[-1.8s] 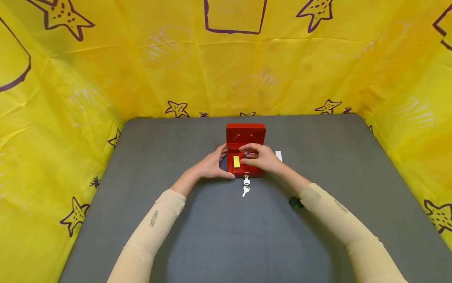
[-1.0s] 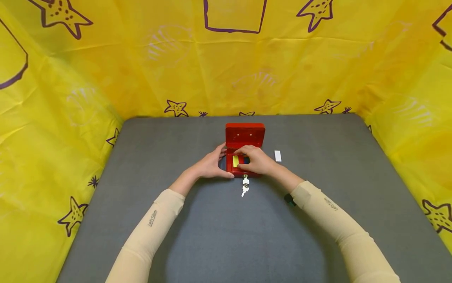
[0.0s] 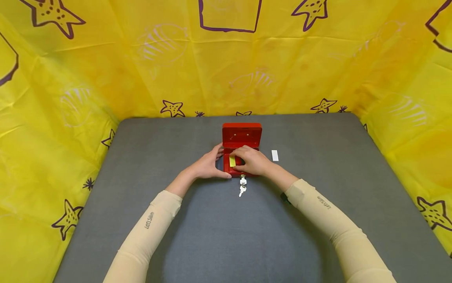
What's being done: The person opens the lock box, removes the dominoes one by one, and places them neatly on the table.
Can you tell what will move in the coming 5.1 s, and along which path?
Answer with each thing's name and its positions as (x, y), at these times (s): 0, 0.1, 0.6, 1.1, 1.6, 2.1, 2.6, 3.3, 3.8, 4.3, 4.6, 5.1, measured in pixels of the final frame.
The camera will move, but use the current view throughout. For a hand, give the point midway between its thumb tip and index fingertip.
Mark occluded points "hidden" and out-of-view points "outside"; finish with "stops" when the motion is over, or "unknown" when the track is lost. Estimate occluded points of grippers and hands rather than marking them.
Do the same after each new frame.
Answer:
yellow domino: (232, 161) (232, 161) (232, 161) (236, 158) (240, 156) (242, 155) (249, 150) (262, 149) (278, 148) (285, 151) (284, 154) (282, 156)
right hand: (229, 163) (229, 163) (229, 163) (234, 160) (238, 158) (241, 155) (248, 151) (262, 149) (278, 149) (285, 151) (283, 155) (281, 157)

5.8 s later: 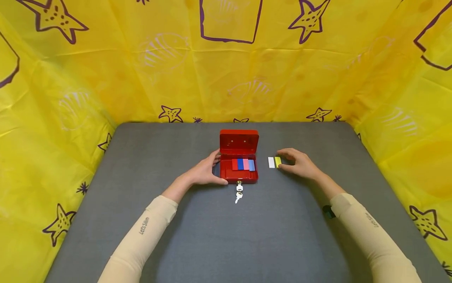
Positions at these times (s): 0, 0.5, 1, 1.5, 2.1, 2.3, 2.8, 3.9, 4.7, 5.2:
right hand: (277, 160) (276, 155) (272, 151) (260, 151) (243, 157) (238, 158) (232, 164) (230, 169) stops

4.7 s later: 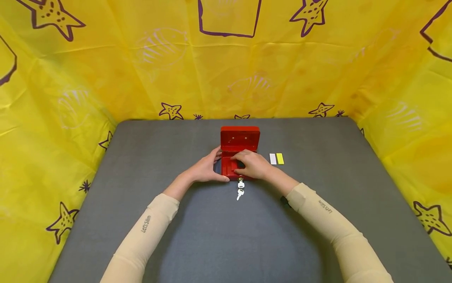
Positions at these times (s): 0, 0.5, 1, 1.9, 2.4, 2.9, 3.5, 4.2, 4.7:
red domino: (234, 164) (234, 163) (239, 158) (245, 152) (247, 150) (262, 151) (286, 156) stops
right hand: (230, 167) (231, 165) (236, 157) (245, 151) (247, 151) (262, 151) (286, 156) stops

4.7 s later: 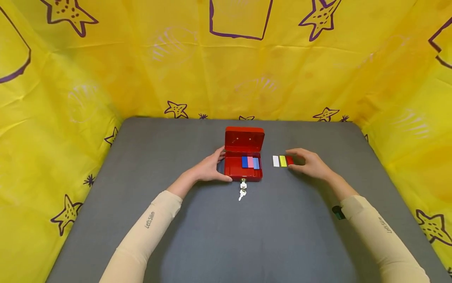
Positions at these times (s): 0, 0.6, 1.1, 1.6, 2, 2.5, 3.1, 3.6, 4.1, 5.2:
right hand: (287, 160) (279, 153) (275, 150) (258, 152) (247, 157) (242, 163) (239, 167) (239, 165) unknown

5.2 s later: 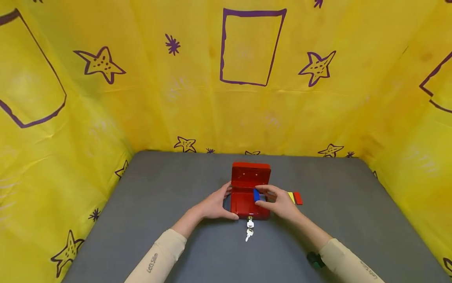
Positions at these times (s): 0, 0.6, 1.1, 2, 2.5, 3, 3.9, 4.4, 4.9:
dark blue domino: (256, 195) (262, 196) (271, 196) (308, 195) (306, 198) (305, 199) hidden hidden hidden
right hand: (255, 195) (261, 197) (270, 197) (308, 196) (302, 200) (301, 200) (295, 193) (281, 192) (272, 195)

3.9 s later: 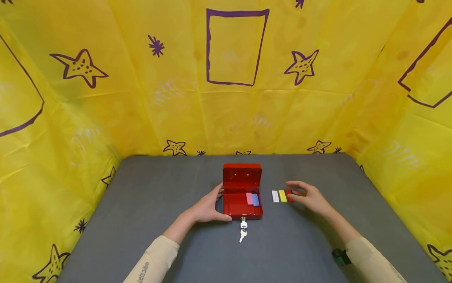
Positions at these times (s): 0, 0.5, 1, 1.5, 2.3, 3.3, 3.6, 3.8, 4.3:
right hand: (286, 191) (273, 190) (264, 194) (257, 193) (245, 199) (241, 204) stops

